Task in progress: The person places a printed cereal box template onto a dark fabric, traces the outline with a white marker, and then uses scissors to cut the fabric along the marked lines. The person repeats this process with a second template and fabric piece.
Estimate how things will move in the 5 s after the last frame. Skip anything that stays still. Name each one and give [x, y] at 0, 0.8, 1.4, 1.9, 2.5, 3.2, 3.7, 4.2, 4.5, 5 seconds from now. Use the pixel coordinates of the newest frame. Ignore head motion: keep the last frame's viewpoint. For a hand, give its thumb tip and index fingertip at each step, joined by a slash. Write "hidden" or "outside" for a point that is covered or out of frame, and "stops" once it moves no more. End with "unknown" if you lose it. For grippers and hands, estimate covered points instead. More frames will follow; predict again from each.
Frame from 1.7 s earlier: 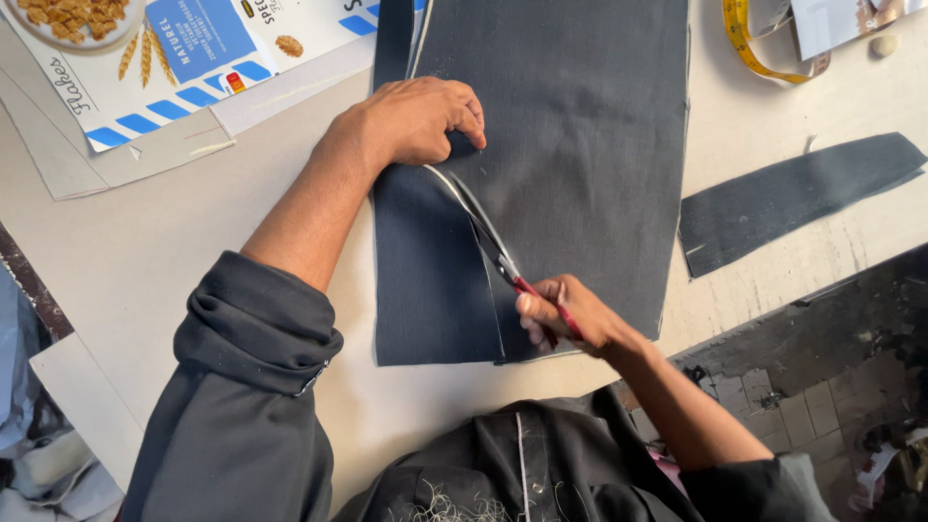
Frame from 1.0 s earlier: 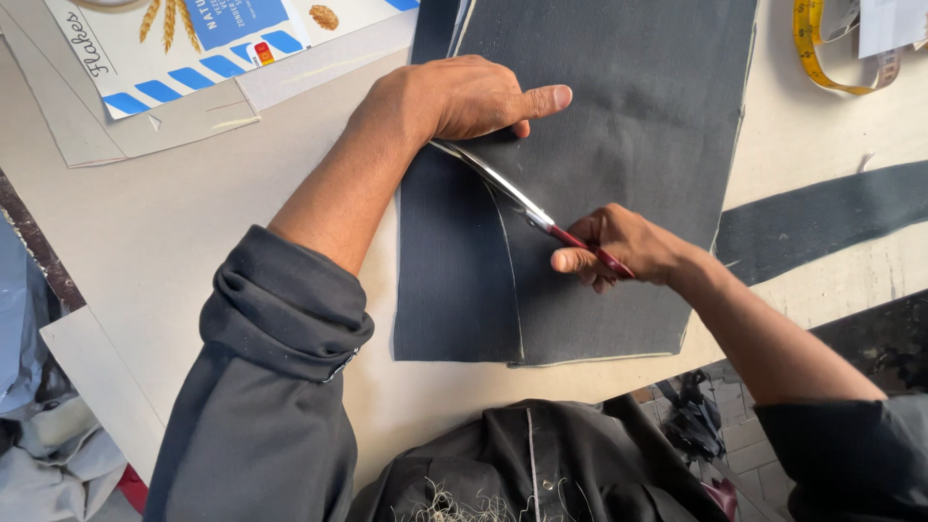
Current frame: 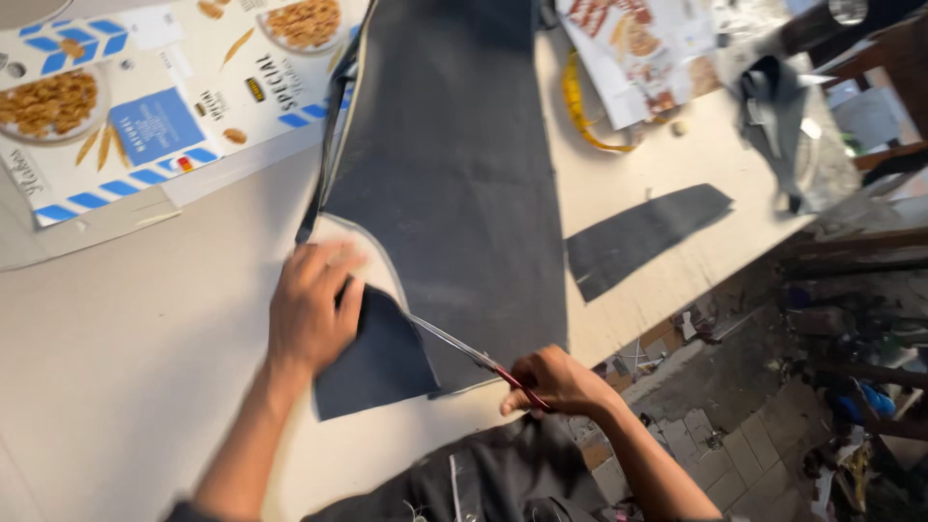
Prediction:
red-handled scissors: [490, 364] [651, 202] [646, 202] [670, 213] [670, 213] [670, 213] [666, 209] [673, 208] [728, 213] [751, 192]
large dark fabric panel with curved edge: [457, 188] [463, 187] [393, 345] [477, 304] [431, 295] [317, 147] [222, 24] stops
dark fabric offcut with long tail: [370, 355] [277, 291] [277, 291] [277, 291] [277, 291] [277, 291] [292, 314] [346, 333] [358, 332] [477, 327]
left hand: [364, 278]/[366, 258] [457, 358]/[414, 378] [317, 497]/[293, 504] [477, 340]/[440, 297] [434, 359]/[410, 341] unknown
right hand: [499, 407]/[526, 394] [647, 245]/[673, 239] [647, 246]/[664, 236] [699, 231]/[687, 225] outside [678, 269]/[687, 255] [656, 253]/[670, 250] [674, 229]/[672, 248] [722, 228]/[712, 245] [690, 246]/[691, 220]

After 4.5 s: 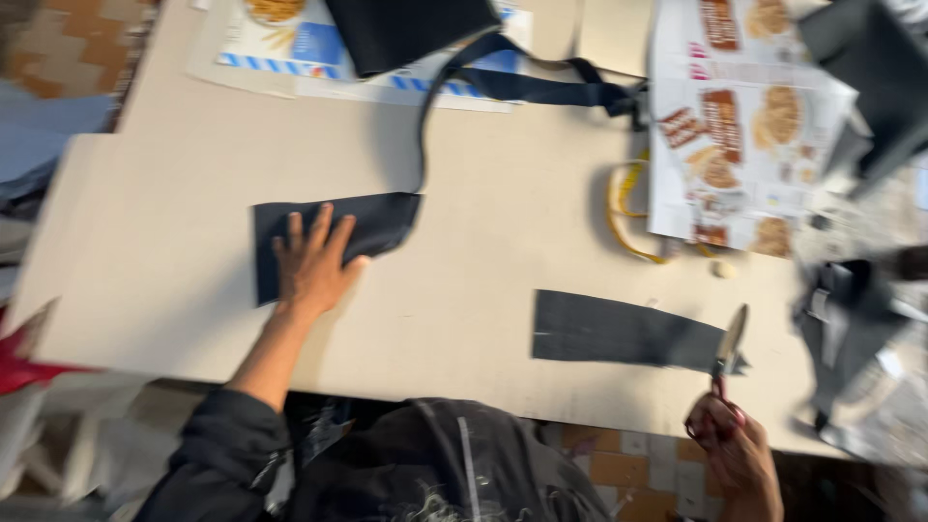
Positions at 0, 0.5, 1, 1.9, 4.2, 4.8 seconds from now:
dark fabric offcut with long tail: [331, 239] [413, 301] [464, 337] outside hidden [711, 297]
short tapered dark fabric scrap: [626, 331] [626, 331] [585, 299] hidden hidden hidden
long folded dark fabric sheet: hidden hidden hidden hidden [392, 113] [431, 219]
left hand: [363, 262]/[348, 218] [439, 309]/[436, 284] [455, 361]/[488, 339] [545, 294]/[563, 267] [347, 213]/[372, 198] [500, 277]/[487, 216]
right hand: [713, 384]/[696, 398] [665, 378]/[680, 354] [599, 325]/[602, 297] outside [370, 77]/[402, 31] [552, 286]/[566, 274]

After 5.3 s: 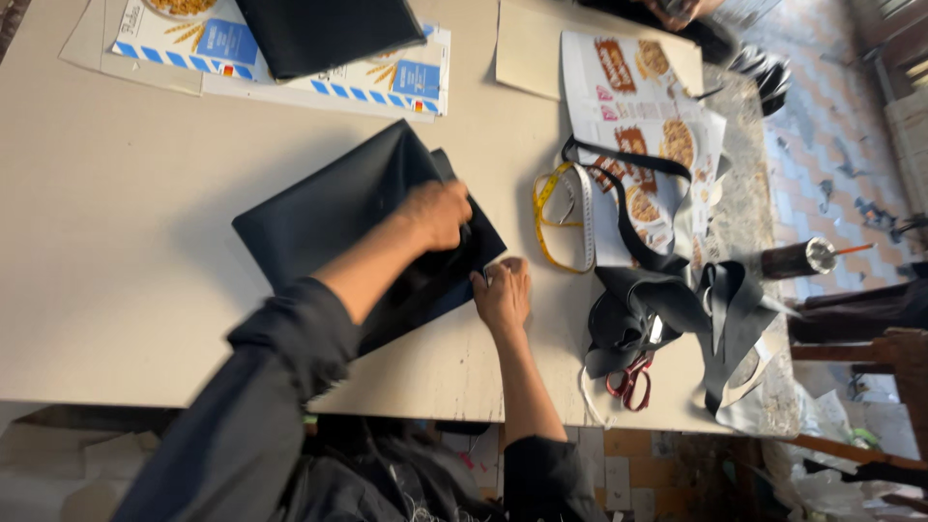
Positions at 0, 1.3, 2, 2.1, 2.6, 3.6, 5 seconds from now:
long folded dark fabric sheet: [365, 239] [275, 287] [239, 292] [255, 301] [263, 313] [276, 262] [291, 262]
left hand: [458, 218]/[466, 214] [387, 321]/[385, 315] outside outside outside unknown
right hand: [470, 271]/[489, 268] [519, 346]/[530, 334] [535, 349]/[558, 336] [551, 357]/[575, 346] [567, 387]/[581, 380] [567, 357]/[573, 353] [561, 372]/[578, 357]

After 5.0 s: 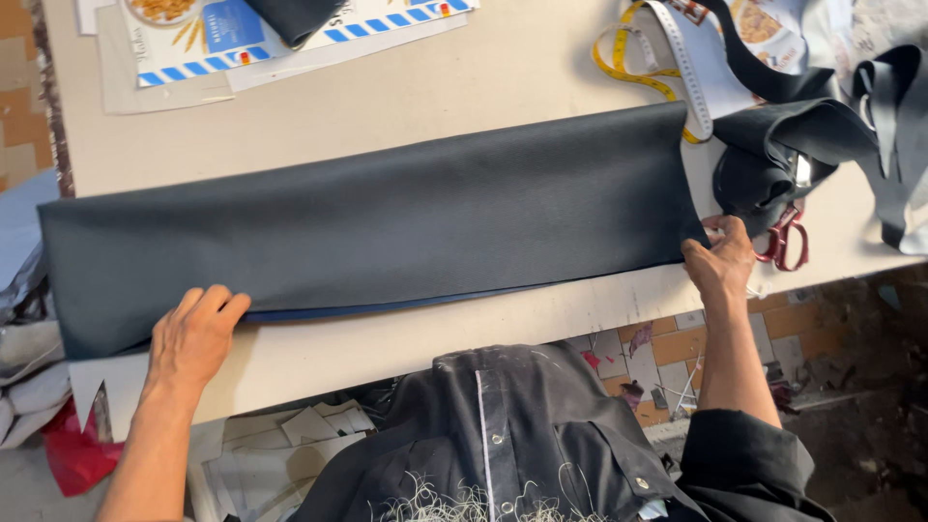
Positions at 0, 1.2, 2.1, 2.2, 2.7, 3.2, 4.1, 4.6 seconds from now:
long folded dark fabric sheet: [377, 225] [366, 252] [420, 247] [280, 249] stops
red and yellow Purée box template: outside outside outside outside outside outside [424, 216] [471, 240]
left hand: [227, 315]/[245, 301] [418, 231]/[413, 190] [448, 222]/[439, 166] [446, 225]/[435, 171] [455, 225]/[438, 176] [453, 224]/[438, 172] [331, 310]/[314, 278] [353, 281]/[336, 250]
right hand: [691, 245]/[706, 224] [684, 236]/[716, 210] [573, 116]/[594, 60] [556, 74]/[568, 13] outside outside [621, 179]/[612, 176] [653, 198]/[657, 183]

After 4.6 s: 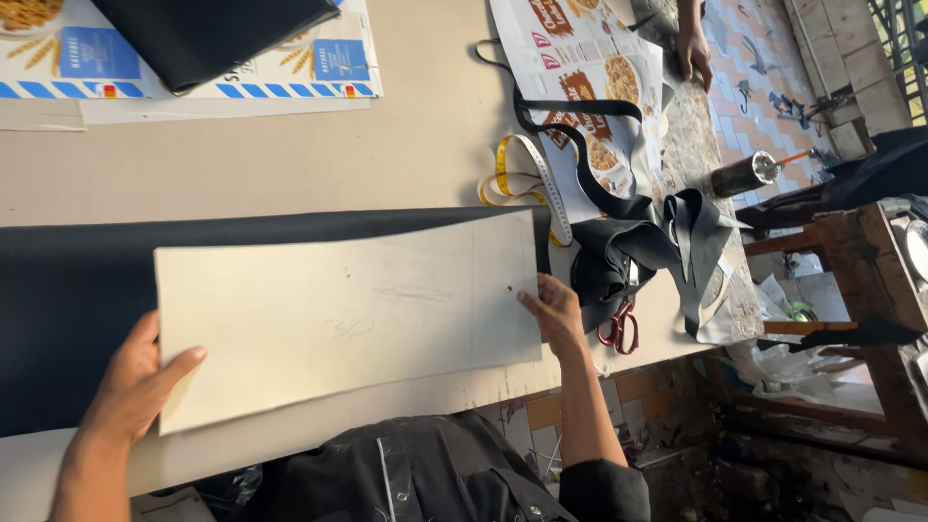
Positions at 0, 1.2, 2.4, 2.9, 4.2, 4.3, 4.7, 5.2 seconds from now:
red and yellow Purée box template: [348, 312] [357, 293] [368, 287] stops
left hand: [201, 351]/[186, 312] [218, 317]/[193, 292] [227, 320]/[208, 290] [252, 322]/[231, 290] [364, 286]/[332, 228] [364, 285]/[332, 227] [367, 280]/[334, 223] [370, 279]/[336, 225]
right hand: [518, 288]/[523, 274] [520, 209]/[527, 180] [523, 233]/[535, 231] [526, 228]/[533, 227] [528, 229]/[535, 232] stops

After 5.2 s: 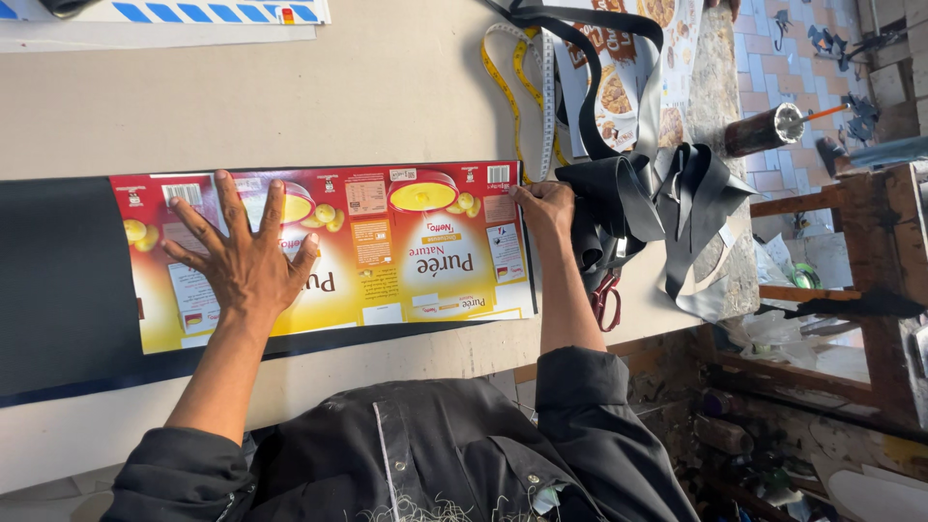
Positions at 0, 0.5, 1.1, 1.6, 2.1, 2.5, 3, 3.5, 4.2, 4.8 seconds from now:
dark fabric offcut with long tail: [612, 206] [623, 201] [713, 96] [625, 90] stops
red and yellow Purée box template: [328, 254] [345, 239] stops
small pale round chalk: hidden hidden [615, 182] [576, 185] [449, 257] [210, 335] [346, 331] [463, 327] [182, 206] [85, 179]
left hand: [320, 243]/[279, 180] [317, 246]/[281, 188] [327, 241]/[277, 187] [307, 231]/[261, 172] [312, 242]/[271, 180] [217, 247]/[257, 205] [252, 217]/[228, 167] [225, 232]/[256, 204] [282, 259]/[237, 206] [252, 260]/[222, 213]
right hand: [510, 184]/[515, 193] [548, 258]/[573, 196] [760, 109]/[797, 76] [571, 194]/[576, 174] [448, 255]/[451, 245] [213, 341]/[198, 330] [181, 355]/[172, 351] [466, 325]/[457, 318] [192, 203]/[197, 188] [103, 174]/[122, 166]

